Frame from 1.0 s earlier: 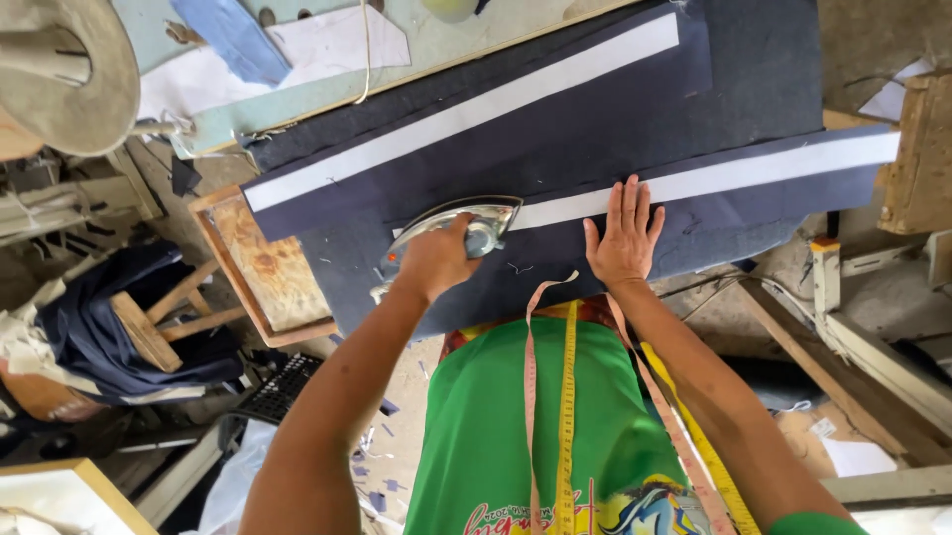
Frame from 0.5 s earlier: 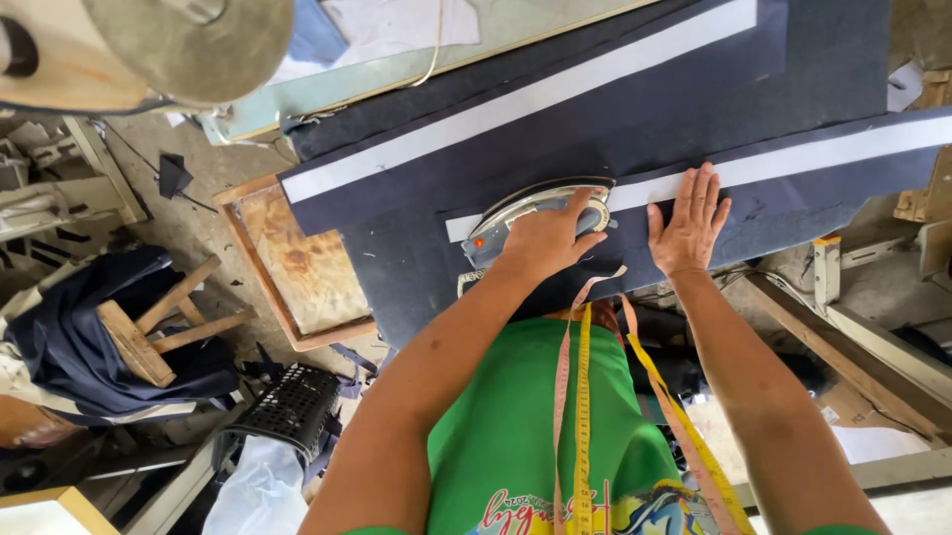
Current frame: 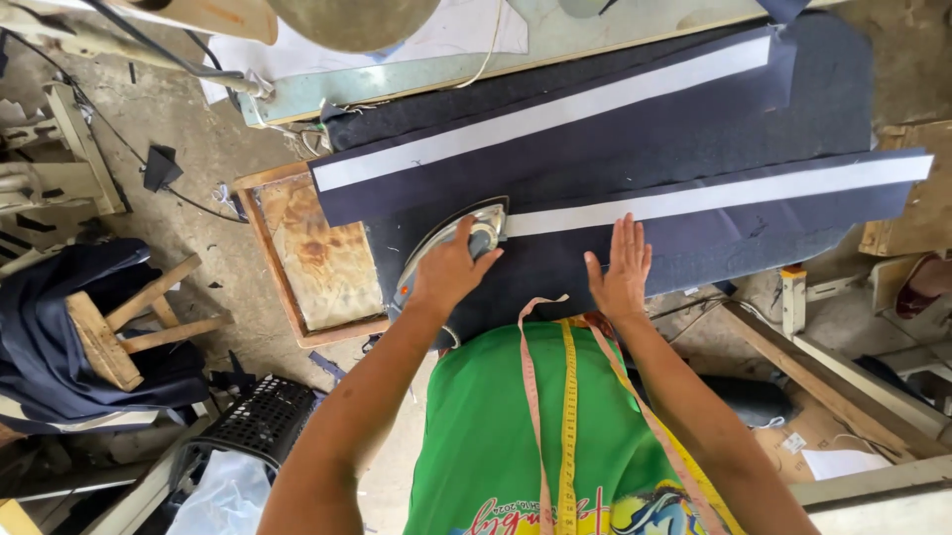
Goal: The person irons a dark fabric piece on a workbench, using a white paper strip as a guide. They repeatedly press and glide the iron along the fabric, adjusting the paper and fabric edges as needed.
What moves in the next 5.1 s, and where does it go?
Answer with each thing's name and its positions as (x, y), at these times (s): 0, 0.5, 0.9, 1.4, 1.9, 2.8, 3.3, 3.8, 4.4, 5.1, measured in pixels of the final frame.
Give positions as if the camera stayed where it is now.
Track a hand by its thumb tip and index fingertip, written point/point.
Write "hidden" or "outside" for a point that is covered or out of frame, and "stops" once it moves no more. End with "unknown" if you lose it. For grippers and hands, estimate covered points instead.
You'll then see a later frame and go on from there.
silver clothes iron: (451, 254) (444, 250) (446, 249) (446, 250) (445, 249) (446, 247) (437, 252) (427, 283) (442, 253) (517, 231)
left hand: (500, 253)/(473, 217) (492, 247)/(463, 216) (492, 247)/(462, 215) (492, 246)/(463, 214) (492, 246)/(463, 215) (492, 246)/(462, 214) (479, 253)/(451, 224) (453, 276)/(421, 251) (485, 269)/(465, 231) (561, 256)/(552, 216)
right hand: (588, 253)/(620, 218) (588, 263)/(623, 226) (587, 266)/(622, 231) (590, 269)/(624, 236) (590, 269)/(623, 236) (591, 267)/(621, 236) (593, 266)/(621, 236) (600, 261)/(626, 231) (598, 254)/(620, 221) (664, 256)/(688, 234)

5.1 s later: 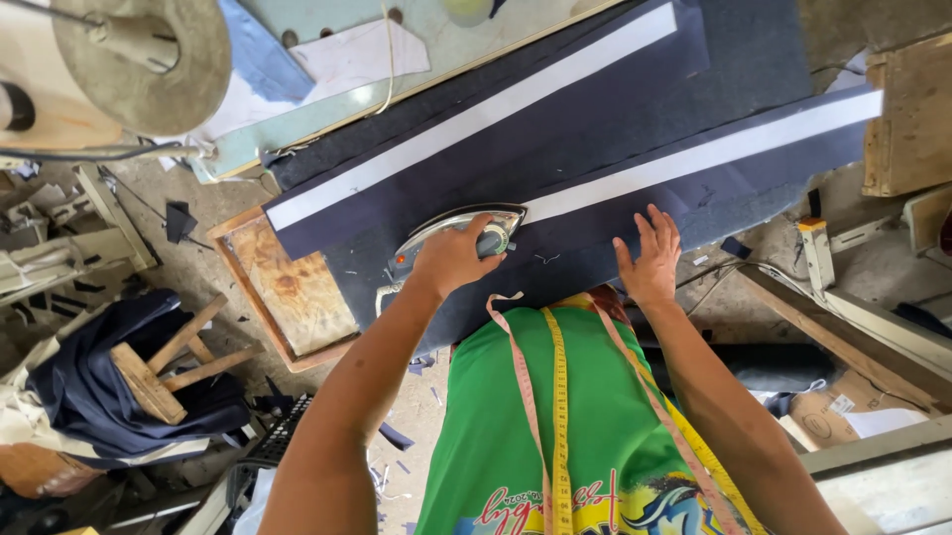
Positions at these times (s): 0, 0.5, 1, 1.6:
silver clothes iron: (455, 239) (492, 229) (505, 225) (513, 223)
left hand: (500, 257)/(489, 218) (538, 248)/(526, 209) (550, 244)/(536, 206) (561, 238)/(546, 200)
right hand: (616, 239)/(636, 213) (706, 218)/(732, 201) (711, 212)/(737, 197) (710, 211)/(736, 196)

